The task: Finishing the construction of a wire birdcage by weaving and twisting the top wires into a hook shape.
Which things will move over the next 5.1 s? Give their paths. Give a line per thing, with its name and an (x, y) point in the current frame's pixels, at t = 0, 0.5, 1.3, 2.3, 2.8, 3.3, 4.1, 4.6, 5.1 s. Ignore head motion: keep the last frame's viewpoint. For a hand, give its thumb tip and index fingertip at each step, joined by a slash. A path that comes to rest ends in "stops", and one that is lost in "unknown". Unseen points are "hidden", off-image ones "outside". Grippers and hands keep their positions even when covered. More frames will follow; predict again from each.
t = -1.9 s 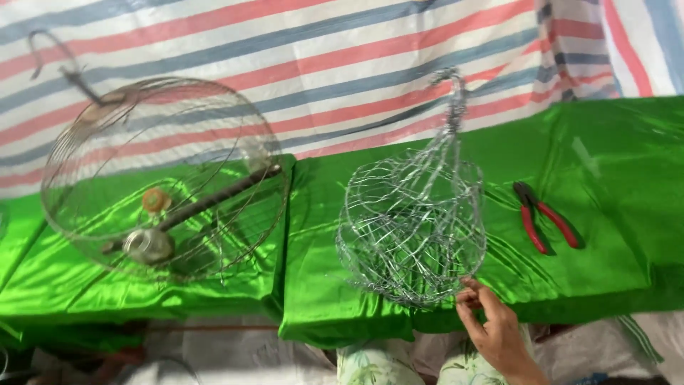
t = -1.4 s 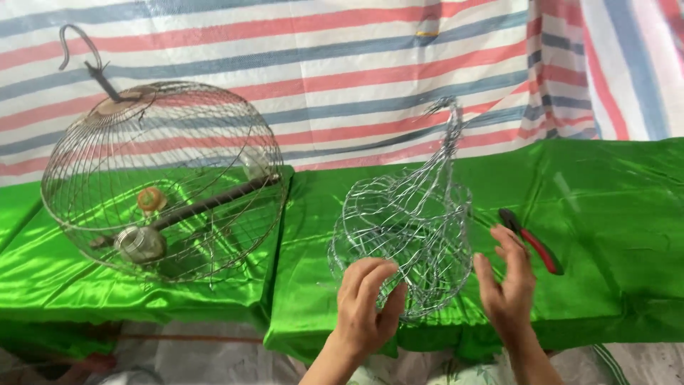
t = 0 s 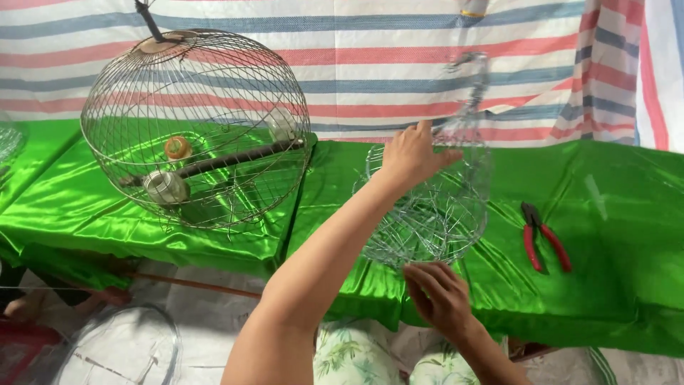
small silver wire birdcage: (425, 190) (432, 190) (440, 181) (438, 182) (437, 183) (436, 186) (440, 177) (423, 168) (421, 170)
left hand: (467, 150)/(432, 126) (396, 239)/(393, 225) (396, 229)/(390, 241) (397, 237)/(390, 247) (397, 240)/(386, 228) (394, 246)/(384, 238) (400, 223)/(401, 226) (384, 215)/(389, 214) (387, 216)/(389, 219)
right hand: (405, 278)/(405, 267) (397, 268)/(394, 248) (428, 233)/(431, 219) (423, 242)/(432, 232) (422, 245)/(430, 232) (428, 252)/(444, 233) (455, 273)/(464, 254) (431, 260)/(436, 241) (416, 254)/(410, 241)

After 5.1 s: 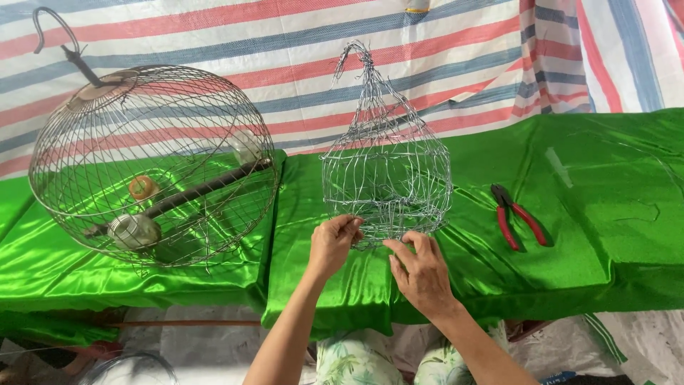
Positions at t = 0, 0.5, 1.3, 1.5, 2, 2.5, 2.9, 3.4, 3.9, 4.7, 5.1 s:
small silver wire birdcage: (386, 171) (402, 181) (405, 185) (405, 186) (406, 185) (402, 189) (402, 187) (402, 187) (401, 187) (390, 172) (382, 165)
left hand: (360, 222)/(364, 225) (373, 227)/(368, 251) (377, 246)/(359, 263) (381, 252)/(368, 264) (388, 267)/(373, 258) (380, 248)/(371, 258) (376, 242)/(373, 257) (372, 241)/(372, 256) (376, 244)/(375, 258) (371, 215)/(372, 236) (359, 209)/(364, 214)
right hand: (394, 254)/(386, 243) (399, 250)/(404, 242) (417, 265)/(421, 254) (420, 268)/(423, 256) (422, 269)/(424, 259) (436, 245)/(436, 231) (433, 245)/(434, 231) (430, 244)/(434, 227) (422, 247)/(431, 232) (425, 244)/(438, 229) (411, 233)/(412, 221)

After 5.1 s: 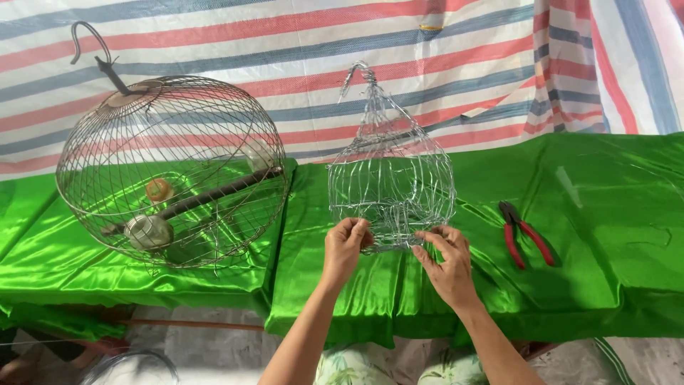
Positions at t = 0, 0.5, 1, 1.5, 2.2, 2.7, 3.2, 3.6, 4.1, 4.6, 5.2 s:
small silver wire birdcage: (390, 180) (382, 171) (382, 164) (380, 159) (376, 162) (377, 159) (382, 166) (392, 169) stops
left hand: (365, 222)/(370, 228) (352, 213)/(358, 217) (356, 206)/(363, 213) (359, 188)/(366, 195) (357, 192)/(365, 197) (358, 192)/(367, 199) (364, 200)/(372, 208) (372, 211)/(380, 219) (370, 222)/(378, 219) (373, 224)/(379, 223) (374, 225)/(382, 224)
right hand: (416, 248)/(417, 237) (408, 230)/(410, 218) (410, 228)/(416, 210) (393, 213)/(385, 202) (388, 211)/(388, 215) (384, 220)/(383, 213) (395, 236)/(400, 212) (406, 243)/(409, 220) (420, 234)/(426, 215) (631, 227)/(645, 205) (672, 232)/(667, 234)

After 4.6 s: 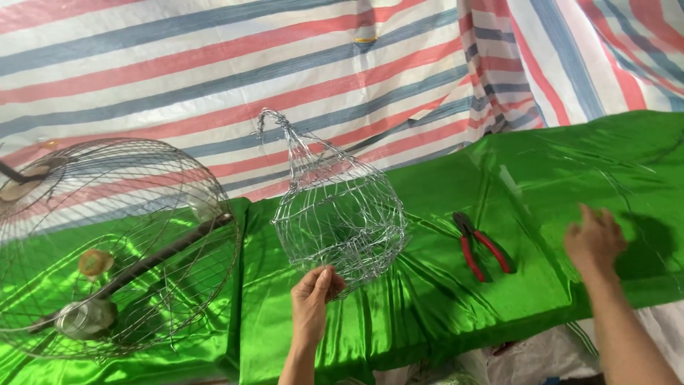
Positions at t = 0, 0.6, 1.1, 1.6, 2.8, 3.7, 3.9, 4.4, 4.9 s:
small silver wire birdcage: (339, 214) (339, 214) (344, 215) (357, 224) (353, 247) stops
short piece of thin wire: (593, 224) (594, 224) (391, 272) (380, 281) (368, 348) (366, 339) (384, 324) (381, 336) (354, 323)
left hand: (328, 274)/(335, 271) (330, 275)/(337, 272) (340, 274)/(347, 271) (357, 294)/(360, 289) (385, 382)/(363, 374) (350, 341)/(345, 383) (331, 337)/(341, 315) (370, 330)/(377, 323) (367, 327)/(365, 332)
right hand: (570, 227)/(579, 203) (605, 224)/(601, 225) (410, 280)/(402, 271) (408, 278)/(397, 277) (383, 328)/(375, 341) (381, 352)/(400, 370) (410, 303)/(400, 317) (408, 293)/(397, 296) (369, 336)/(361, 309)

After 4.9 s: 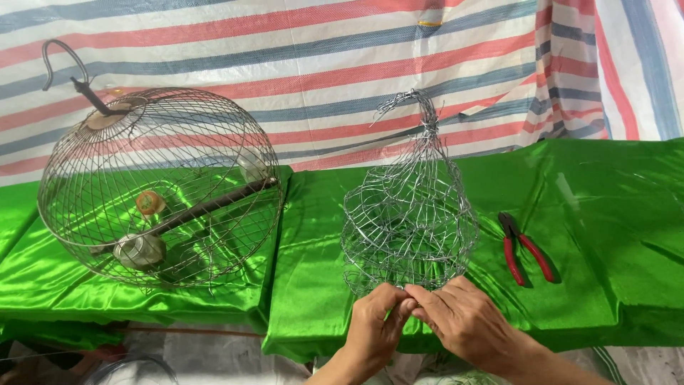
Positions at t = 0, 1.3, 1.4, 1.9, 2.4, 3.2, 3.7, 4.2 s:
short piece of thin wire: (407, 293) (419, 321) (417, 326) (413, 347) (414, 336) (416, 318) (415, 313) (415, 355)
left hand: (414, 302)/(409, 306) (412, 324)/(406, 311) (413, 335)/(405, 317) (420, 362)/(397, 359) outside (382, 309)/(398, 302) (385, 329)/(410, 316) (396, 345)/(403, 349)
right hand: (413, 311)/(410, 283) (431, 322)/(429, 352) (427, 332)/(434, 357) (417, 365)/(418, 374) (417, 379)/outside (420, 310)/(405, 323) (420, 337)/(423, 351) (434, 355)/(416, 359)

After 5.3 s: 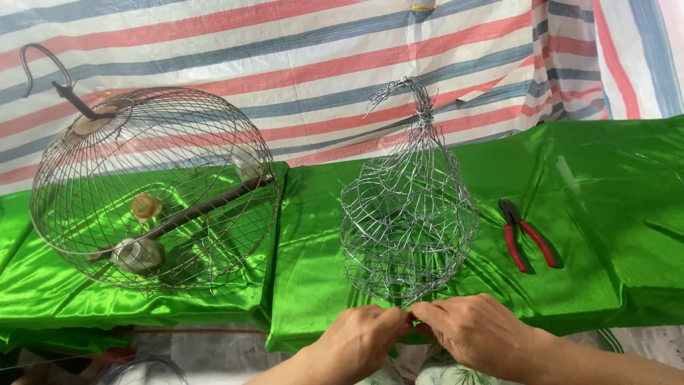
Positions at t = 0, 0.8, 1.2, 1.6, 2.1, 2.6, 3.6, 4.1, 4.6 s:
small silver wire birdcage: (408, 214) (408, 214) (408, 214) (408, 214) (408, 214) (408, 214) (408, 214) (409, 230) (384, 257)
short piece of thin wire: (409, 312) (414, 317) (412, 350) (414, 358) (415, 312) (417, 324) (544, 202) (473, 183) (412, 287)
left hand: (393, 326)/(395, 331) (407, 345)/(406, 332) (419, 382)/(390, 380) (417, 376)/(403, 377) (414, 344)/(410, 308) (423, 359)/(405, 338) (415, 221)/(405, 195) (435, 172)/(404, 136) (411, 232)/(396, 198)
right hand: (428, 326)/(418, 320) outside/(424, 319) (427, 379)/(418, 349) (429, 382)/(423, 361) (430, 324)/(433, 330) (428, 367)/(436, 347) (526, 205)/(506, 203) (475, 190)/(459, 181) (431, 295)/(412, 283)

